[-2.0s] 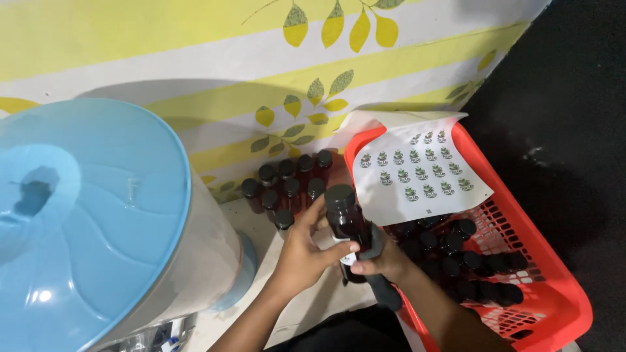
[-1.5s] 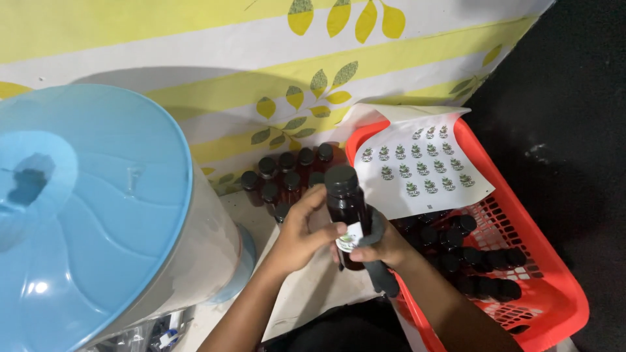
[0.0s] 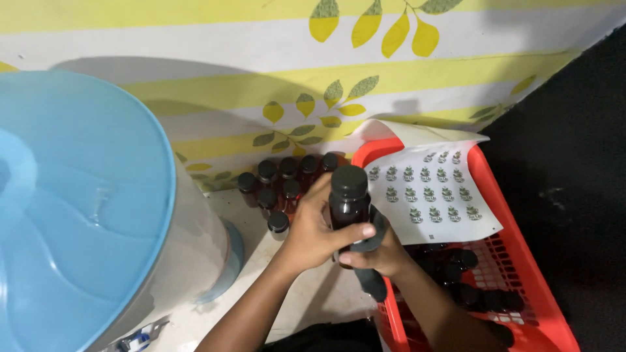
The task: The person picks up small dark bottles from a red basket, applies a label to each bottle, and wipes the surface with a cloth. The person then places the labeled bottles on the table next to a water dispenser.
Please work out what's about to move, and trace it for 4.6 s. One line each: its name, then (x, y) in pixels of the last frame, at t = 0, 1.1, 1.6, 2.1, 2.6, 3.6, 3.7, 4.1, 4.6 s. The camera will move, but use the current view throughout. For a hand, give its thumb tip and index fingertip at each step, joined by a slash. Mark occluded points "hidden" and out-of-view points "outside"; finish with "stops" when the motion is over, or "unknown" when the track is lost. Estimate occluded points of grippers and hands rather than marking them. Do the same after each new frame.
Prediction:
small dark labeled bottle: (349, 215) (334, 225) (348, 220) (347, 222) (331, 198) (353, 213) (348, 213) (351, 205) (363, 208)
dark grey cloth: (372, 252) (345, 200) (379, 200) (369, 185) (351, 238) (373, 280) (368, 281) (369, 269) (376, 279)
left hand: (370, 229)/(357, 193) (354, 233)/(340, 206) (366, 249)/(343, 215) (363, 237)/(356, 191) (322, 208)/(335, 173) (353, 201)/(373, 188) (349, 199)/(366, 184) (358, 206)/(365, 177) (368, 204)/(380, 187)
right hand: (339, 256)/(335, 215) (324, 204)/(323, 177) (354, 205)/(345, 194) (362, 219)/(330, 164) (327, 243)/(335, 183) (369, 261)/(323, 240) (361, 264)/(322, 247) (334, 271)/(335, 230) (341, 273)/(329, 249)

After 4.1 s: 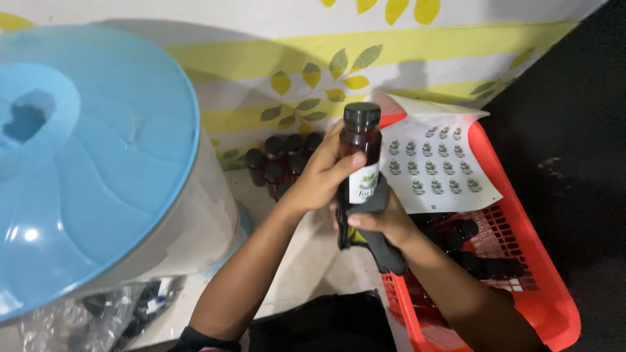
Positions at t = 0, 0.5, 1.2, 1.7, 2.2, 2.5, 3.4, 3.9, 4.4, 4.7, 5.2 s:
small dark labeled bottle: (359, 164) (370, 166) (376, 183) (372, 180) (379, 194) (371, 173) (357, 188) (368, 197) (365, 185) (375, 175) (409, 174)
dark grey cloth: (376, 227) (383, 234) (385, 258) (383, 244) (400, 240) (385, 242) (372, 240) (377, 251) (363, 259) (370, 242) (433, 228)
left hand: (367, 160)/(372, 137) (375, 156)/(386, 145) (370, 158)/(386, 173) (380, 174)/(382, 162) (383, 181)/(394, 177) (377, 165)/(388, 150) (364, 191)/(364, 182) (376, 198)/(382, 176) (374, 191)/(381, 174) (397, 183)/(386, 158) (404, 158)/(419, 142)
right hand: (342, 228)/(343, 193) (349, 228)/(337, 209) (368, 241)/(343, 216) (345, 227)/(356, 210) (382, 211)/(353, 189) (357, 235)/(340, 205) (349, 245)/(341, 201) (333, 236)/(342, 189) (342, 261)/(326, 224) (344, 231)/(358, 196) (404, 220)/(378, 193)

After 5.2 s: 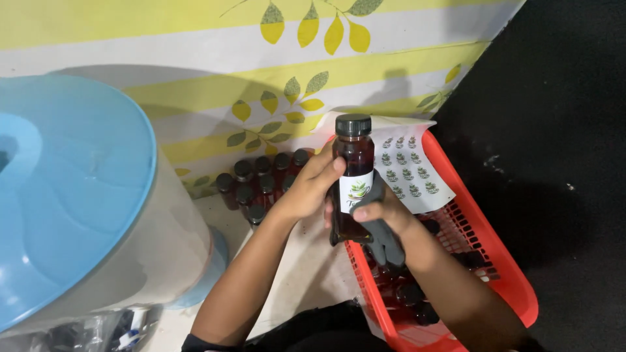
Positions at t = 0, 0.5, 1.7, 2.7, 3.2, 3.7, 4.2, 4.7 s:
small dark labeled bottle: (353, 178) (357, 177) (339, 122) (333, 154) (323, 164) (309, 186) (311, 190) (320, 198)
dark grey cloth: (378, 223) (389, 216) (350, 161) (347, 211) (333, 222) (321, 247) (328, 247) (348, 246)
left hand: (345, 164)/(361, 150) (347, 160)/(367, 158) (350, 130)/(339, 111) (334, 135)/(339, 145) (320, 149)/(324, 155) (283, 171)/(305, 154) (290, 175)/(314, 166) (312, 192)/(327, 181)
right hand: (352, 219)/(329, 198) (382, 173)/(336, 174) (323, 155)/(339, 127) (327, 207)/(309, 180) (301, 205)/(311, 197) (294, 234)/(300, 213) (300, 238)/(305, 214) (314, 202)/(305, 197)

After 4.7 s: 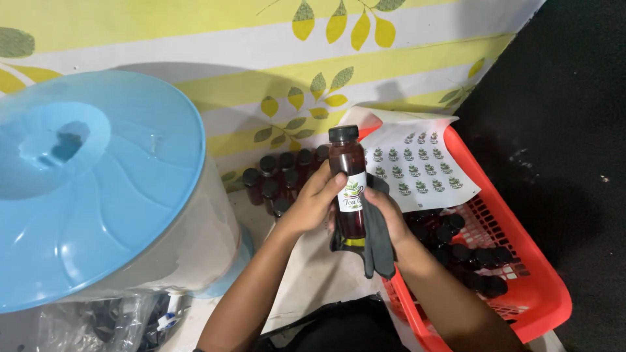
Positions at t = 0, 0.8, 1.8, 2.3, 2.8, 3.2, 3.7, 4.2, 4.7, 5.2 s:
small dark labeled bottle: (349, 184) (334, 168) (355, 182) (349, 195) (354, 189) (356, 194) (340, 190) (344, 186) (345, 190) (321, 189)
dark grey cloth: (377, 231) (358, 233) (377, 246) (370, 234) (368, 244) (371, 234) (356, 235) (356, 247) (361, 225) (327, 251)
left hand: (342, 178)/(355, 169) (328, 161)/(340, 149) (353, 172)/(364, 158) (351, 189)/(355, 165) (351, 177)/(360, 162) (354, 183)/(364, 164) (340, 186)/(347, 165) (343, 177)/(353, 161) (344, 183)/(351, 161) (318, 181)/(328, 172)
right hand: (344, 187)/(333, 184) (324, 221)/(328, 186) (347, 214)/(344, 186) (344, 213)/(340, 184) (341, 219)/(343, 196) (346, 204)/(346, 190) (326, 205)/(330, 189) (324, 218)/(328, 203) (338, 189)/(336, 183) (313, 221)/(308, 209)

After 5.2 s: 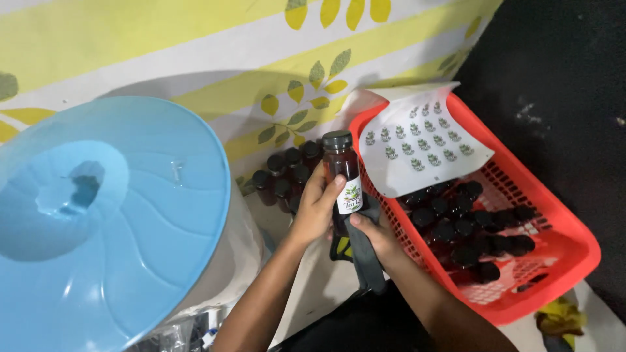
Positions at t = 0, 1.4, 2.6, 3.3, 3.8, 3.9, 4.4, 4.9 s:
small dark labeled bottle: (344, 183) (380, 170) (350, 165) (343, 169) (343, 166) (346, 164) (335, 180) (342, 171)
dark grey cloth: (363, 244) (396, 209) (370, 219) (365, 225) (371, 202) (372, 197) (359, 208) (365, 202)
left hand: (342, 176)/(348, 165) (386, 168)/(380, 143) (351, 153)/(350, 146) (338, 154)/(338, 147) (330, 149)/(334, 136) (332, 150)/(336, 135) (321, 169)/(331, 151) (324, 166)/(338, 146)
right hand: (344, 217)/(334, 205) (372, 175)/(370, 162) (341, 177)/(340, 187) (344, 184)/(345, 189) (344, 168)/(344, 168) (346, 160)/(345, 164) (347, 207)/(339, 178) (347, 191)/(342, 179)

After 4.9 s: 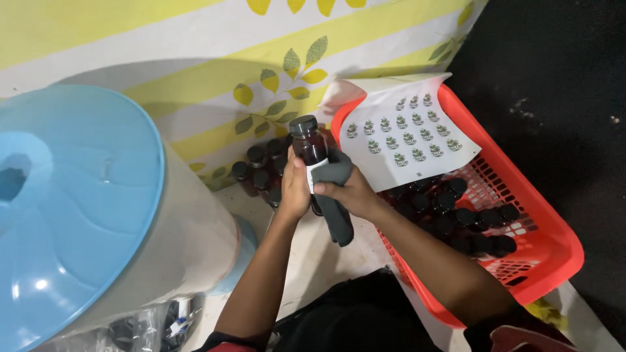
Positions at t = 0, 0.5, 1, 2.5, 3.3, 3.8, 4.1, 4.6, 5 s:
small dark labeled bottle: (313, 164) (316, 160) (319, 158) (336, 179) (320, 174) (322, 167) (323, 171) (324, 168) (322, 163)
dark grey cloth: (335, 198) (337, 191) (336, 190) (364, 208) (343, 201) (345, 192) (344, 194) (345, 196) (346, 190)
left hand: (294, 158)/(312, 138) (303, 158)/(320, 132) (305, 156)/(320, 138) (333, 182)/(324, 147) (304, 169)/(312, 146) (317, 168)/(315, 141) (310, 167)/(318, 146) (296, 163)/(325, 159) (311, 165)/(309, 136)
right hand: (316, 185)/(312, 172) (331, 157)/(323, 163) (312, 167)/(317, 173) (341, 171)/(344, 170) (338, 157)/(330, 173) (338, 152)/(331, 167) (344, 154)/(337, 172) (346, 157)/(337, 162) (340, 140)/(339, 148)

